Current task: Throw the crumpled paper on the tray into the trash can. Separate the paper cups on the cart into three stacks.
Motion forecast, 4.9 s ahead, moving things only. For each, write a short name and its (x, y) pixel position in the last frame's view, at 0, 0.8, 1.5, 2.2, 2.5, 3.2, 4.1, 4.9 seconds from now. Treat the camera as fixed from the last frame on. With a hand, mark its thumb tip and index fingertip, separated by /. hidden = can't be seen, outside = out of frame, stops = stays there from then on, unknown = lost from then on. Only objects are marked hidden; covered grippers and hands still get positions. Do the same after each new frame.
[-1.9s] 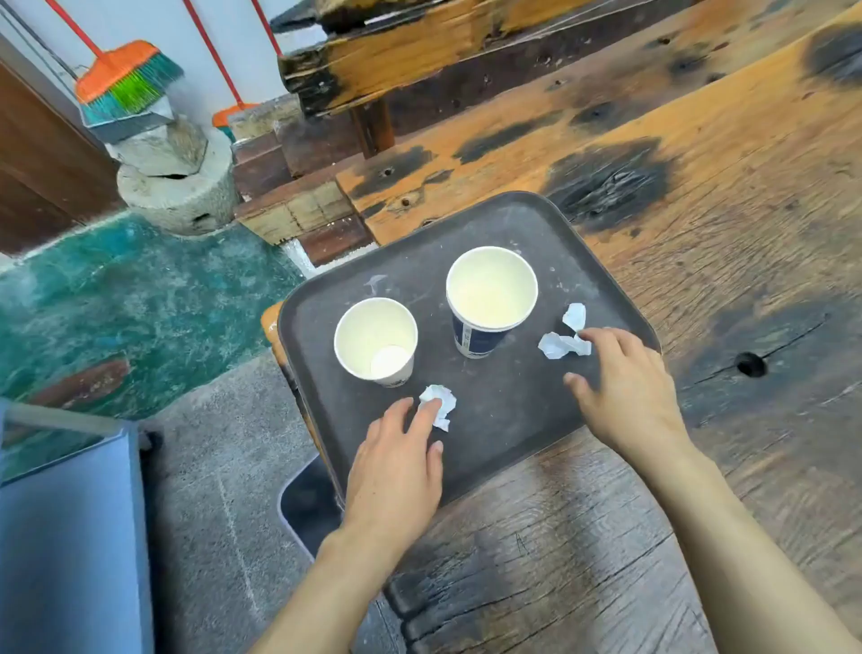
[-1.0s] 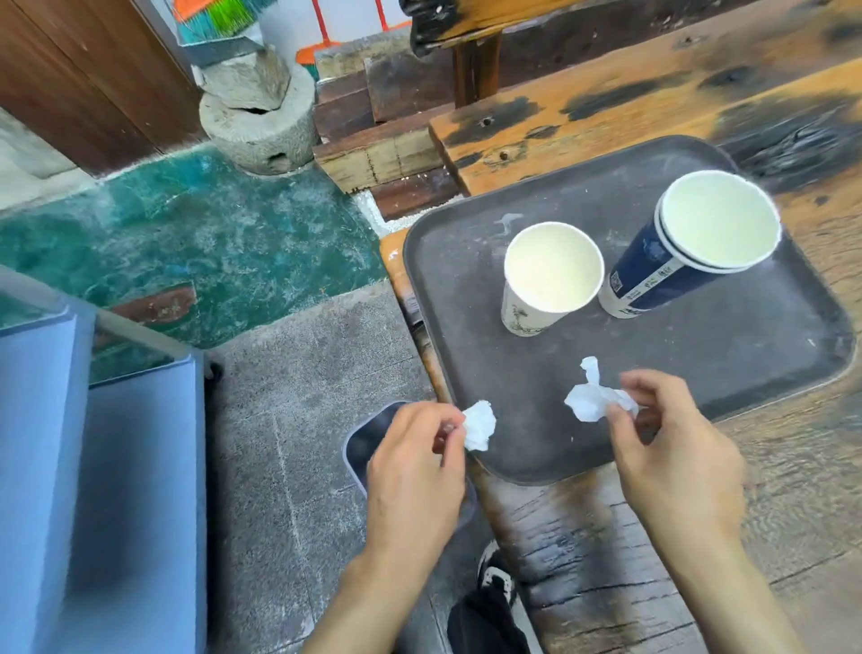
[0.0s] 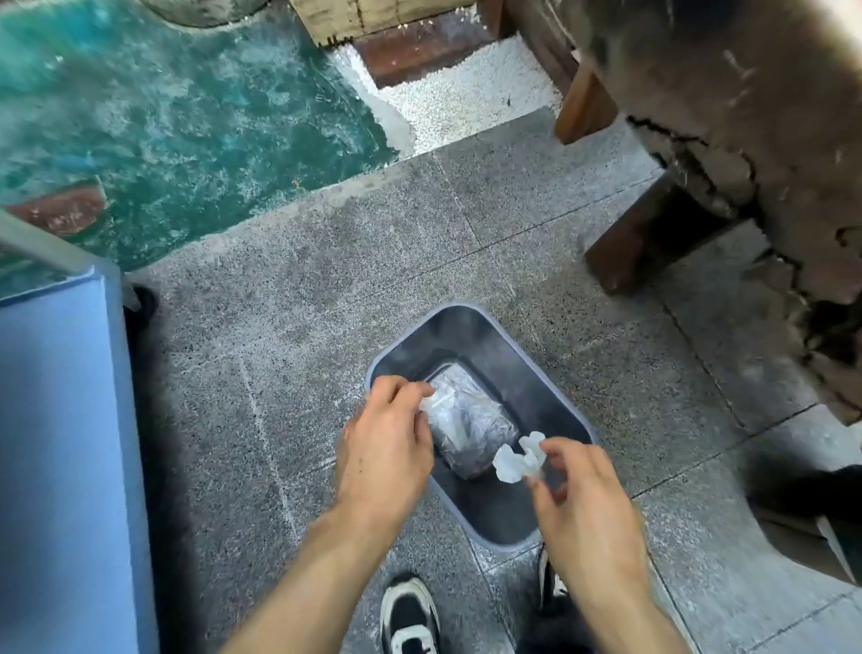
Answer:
left hand: (422, 412)/(432, 385) (385, 317)/(376, 243) unknown
right hand: (526, 479)/(534, 450) (761, 568)/(753, 405) unknown

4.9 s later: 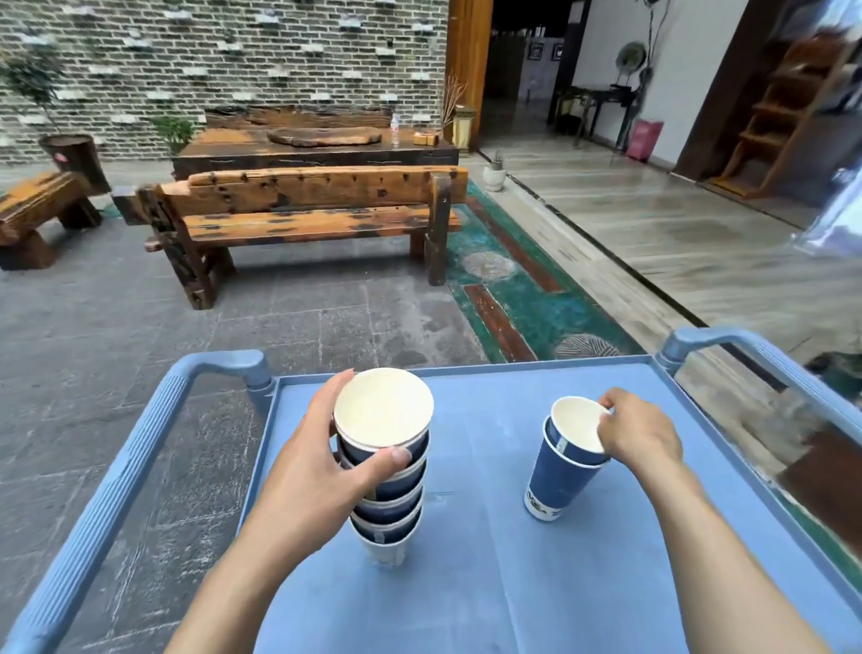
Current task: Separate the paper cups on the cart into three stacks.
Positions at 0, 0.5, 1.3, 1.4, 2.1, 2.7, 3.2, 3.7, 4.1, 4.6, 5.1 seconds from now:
stack of blue paper cups: (568, 458) (545, 491) stops
white paper cup: (384, 410) (384, 410) (396, 381) (411, 334) (454, 447) (442, 465) stops
blue paper cup: (387, 456) (387, 456) (387, 456) (387, 456) (387, 456) (387, 456) (374, 408) (629, 370) (583, 436) (574, 448) (574, 448)
white paper cup: hidden hidden hidden hidden hidden hidden hidden (370, 444) (370, 444) (370, 444) (382, 414)
left hand: (401, 455)/(357, 369) (404, 463)/(360, 368) (407, 479)/(377, 398) (401, 481)/(369, 399) (381, 483)/(349, 405) (410, 516)/(369, 432) (397, 517)/(361, 436) (395, 522)/(360, 438) (396, 516)/(362, 436) (397, 516)/(363, 438) (396, 510)/(360, 429)
right hand: (617, 423)/(598, 412) (569, 375)/(574, 365) (423, 329)/(411, 326) (452, 279)/(444, 275) (484, 425)/(485, 420) (371, 366)/(385, 371) (403, 352)/(391, 349) (693, 344)/(677, 333) (616, 420)/(605, 412) (445, 382)/(463, 385) (406, 369)/(406, 372)

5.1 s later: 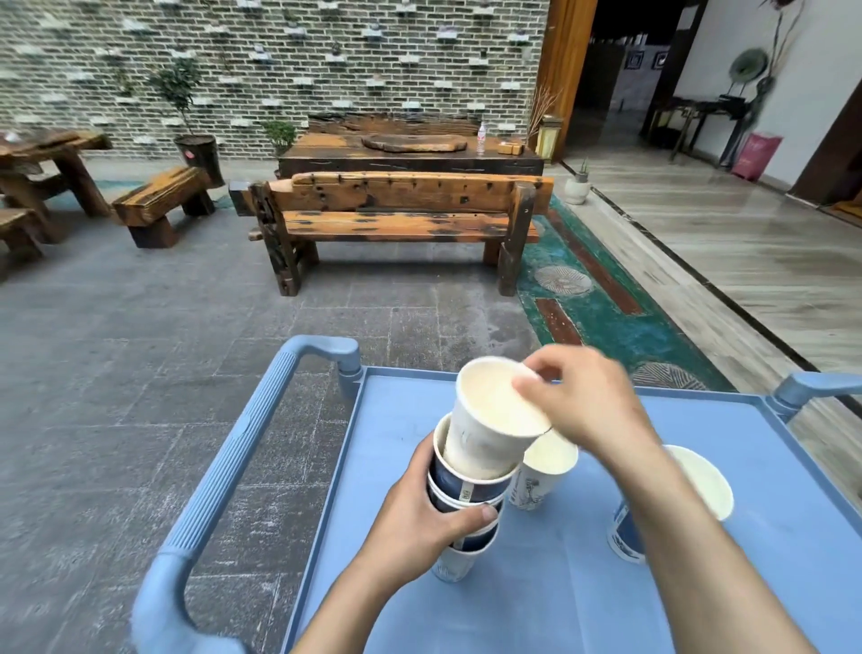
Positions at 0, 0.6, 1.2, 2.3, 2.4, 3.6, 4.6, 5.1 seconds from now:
white paper cup: (493, 415) (557, 412) hidden (559, 449) (559, 449) (559, 449) hidden hidden
blue paper cup: (469, 483) (469, 483) (469, 483) (738, 459) (714, 467) (694, 475) stops
white paper cup: hidden hidden hidden (474, 471) (474, 471) (493, 442) (545, 436) (550, 436)
left hand: (494, 511)/(463, 427) (483, 524)/(449, 441) (487, 541)/(452, 460) (492, 540)/(464, 460) (495, 545)/(464, 462) (486, 530)/(465, 452) (474, 539)/(444, 464) (481, 550)/(441, 461)
right hand: (517, 375)/(515, 378) (588, 385)/(585, 384) (479, 414)/(488, 416) (781, 430)/(769, 428) (744, 445)/(734, 451) (515, 398)/(516, 394) (571, 424)/(575, 419) (469, 461)/(469, 446)

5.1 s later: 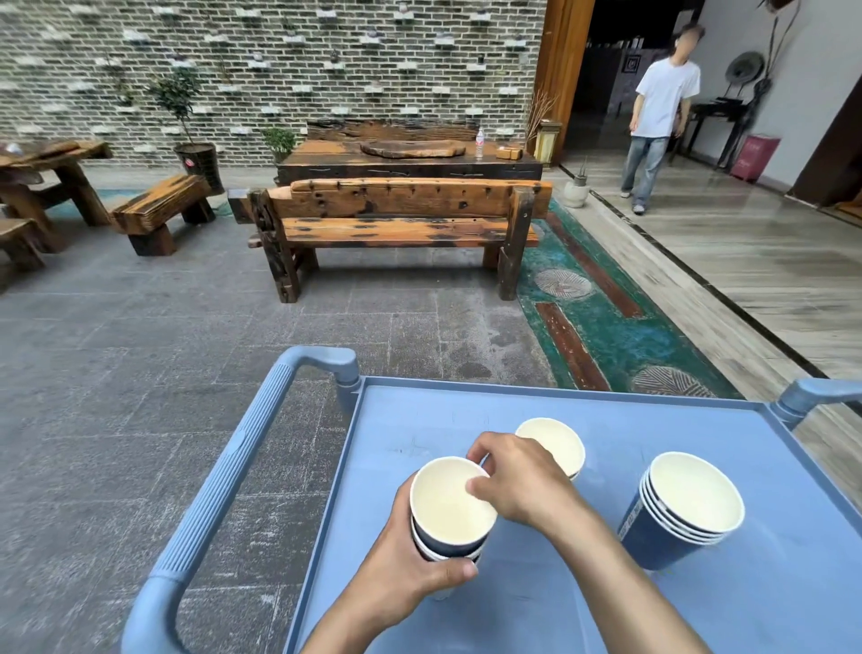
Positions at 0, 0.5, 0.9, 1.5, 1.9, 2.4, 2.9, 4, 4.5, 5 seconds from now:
blue paper cup: (451, 506) (665, 379) (764, 455) (697, 486) (697, 486) (697, 486) (697, 486) (697, 486) (697, 486) hidden
white paper cup: hidden (461, 511) (461, 511) (461, 511) (468, 521) (508, 463) (585, 405) (547, 446) stops
blue paper cup: hidden hidden (457, 535) (457, 535) (457, 535) (457, 535) (457, 535) (455, 516) (777, 387) (744, 471)
white paper cup: (446, 585) (446, 585) (446, 585) (446, 585) (446, 585) (446, 585) (446, 585) (440, 575) (440, 532) (438, 491)
left hand: (479, 570)/(438, 475) (477, 570)/(435, 472) (486, 569)/(453, 483) (482, 580)/(456, 490) (486, 576)/(468, 489) (488, 562)/(461, 481) (480, 557)/(445, 479) (475, 601)/(436, 502) (469, 574)/(426, 486) (465, 521)/(427, 449)
right hand: (467, 476)/(467, 460) (735, 334)/(711, 332) (842, 422)/(815, 423) (714, 409)/(720, 408) (486, 503)/(495, 494) (533, 428)/(531, 431) (635, 385)/(615, 385) (476, 482)/(468, 470) outside/(859, 341) (771, 449)/(758, 441)

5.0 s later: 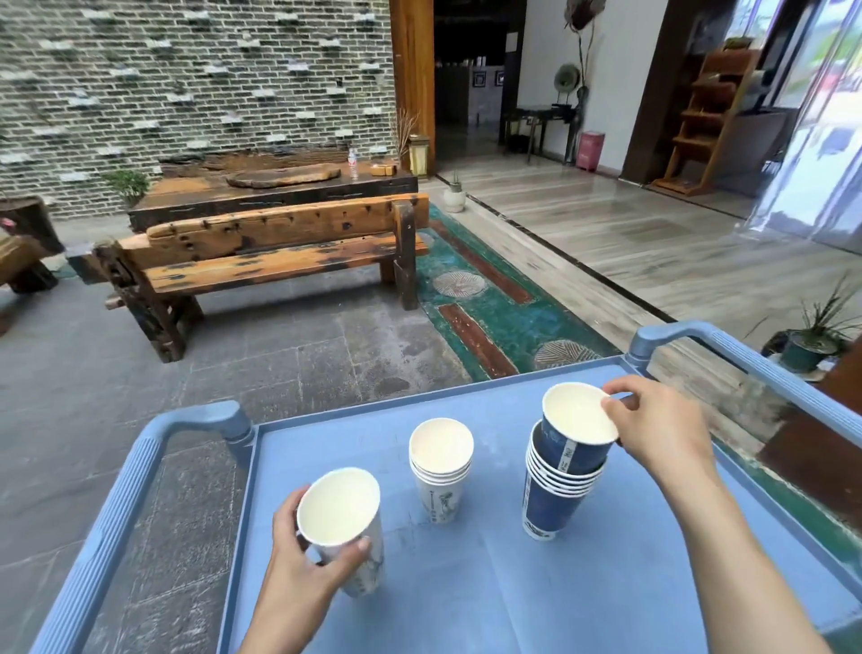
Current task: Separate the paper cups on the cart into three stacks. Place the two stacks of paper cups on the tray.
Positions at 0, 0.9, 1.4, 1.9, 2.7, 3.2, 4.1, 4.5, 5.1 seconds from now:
stack of blue paper cups: (558, 492) (574, 460) (569, 452) (575, 457) (642, 555) outside hidden hidden hidden
white paper cup: (343, 526) (447, 423) hidden hidden hidden hidden hidden hidden hidden
stack of white paper cups: hidden (458, 479) (449, 450) (449, 459) (494, 526) outside hidden hidden hidden
left hand: (371, 548)/(319, 487) (469, 450)/(421, 391) (468, 490)/(430, 424) (469, 503)/(428, 436) (504, 600)/(481, 487) outside/(670, 633) unknown
right hand: (609, 399)/(600, 395) (587, 427)/(581, 413) (546, 502)/(584, 422) (544, 507)/(598, 426) (581, 600)/(649, 538) outside unknown

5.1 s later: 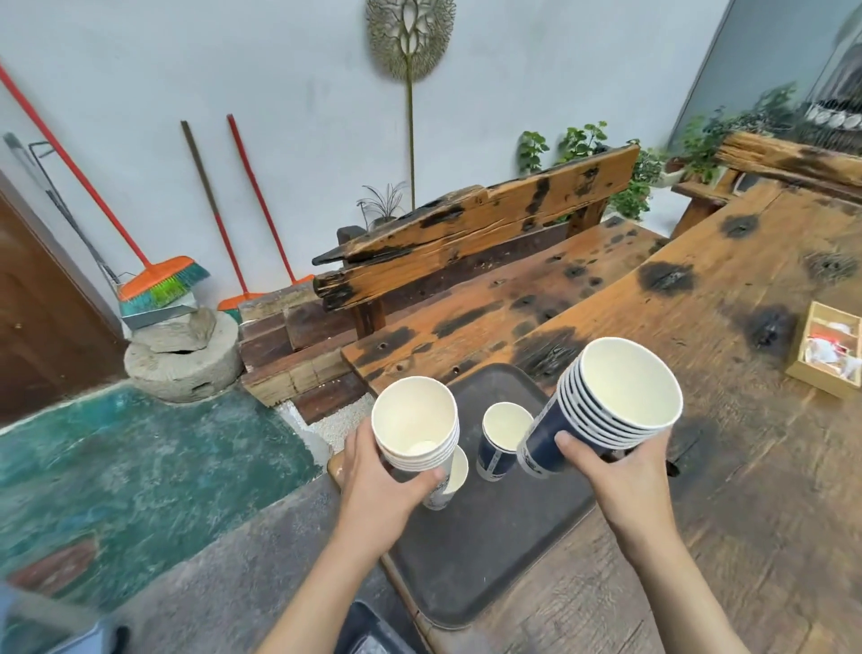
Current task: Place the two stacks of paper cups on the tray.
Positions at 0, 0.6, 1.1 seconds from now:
stack of blue paper cups: (603, 407) (539, 392) (518, 425)
stack of white paper cups: (416, 432) (444, 435) (447, 460)
left hand: (446, 468)/(392, 409) (469, 468)/(428, 417) (464, 493)/(430, 441)
right hand: (554, 441)/(625, 383) (508, 423)/(547, 378) (499, 465)/(526, 412)

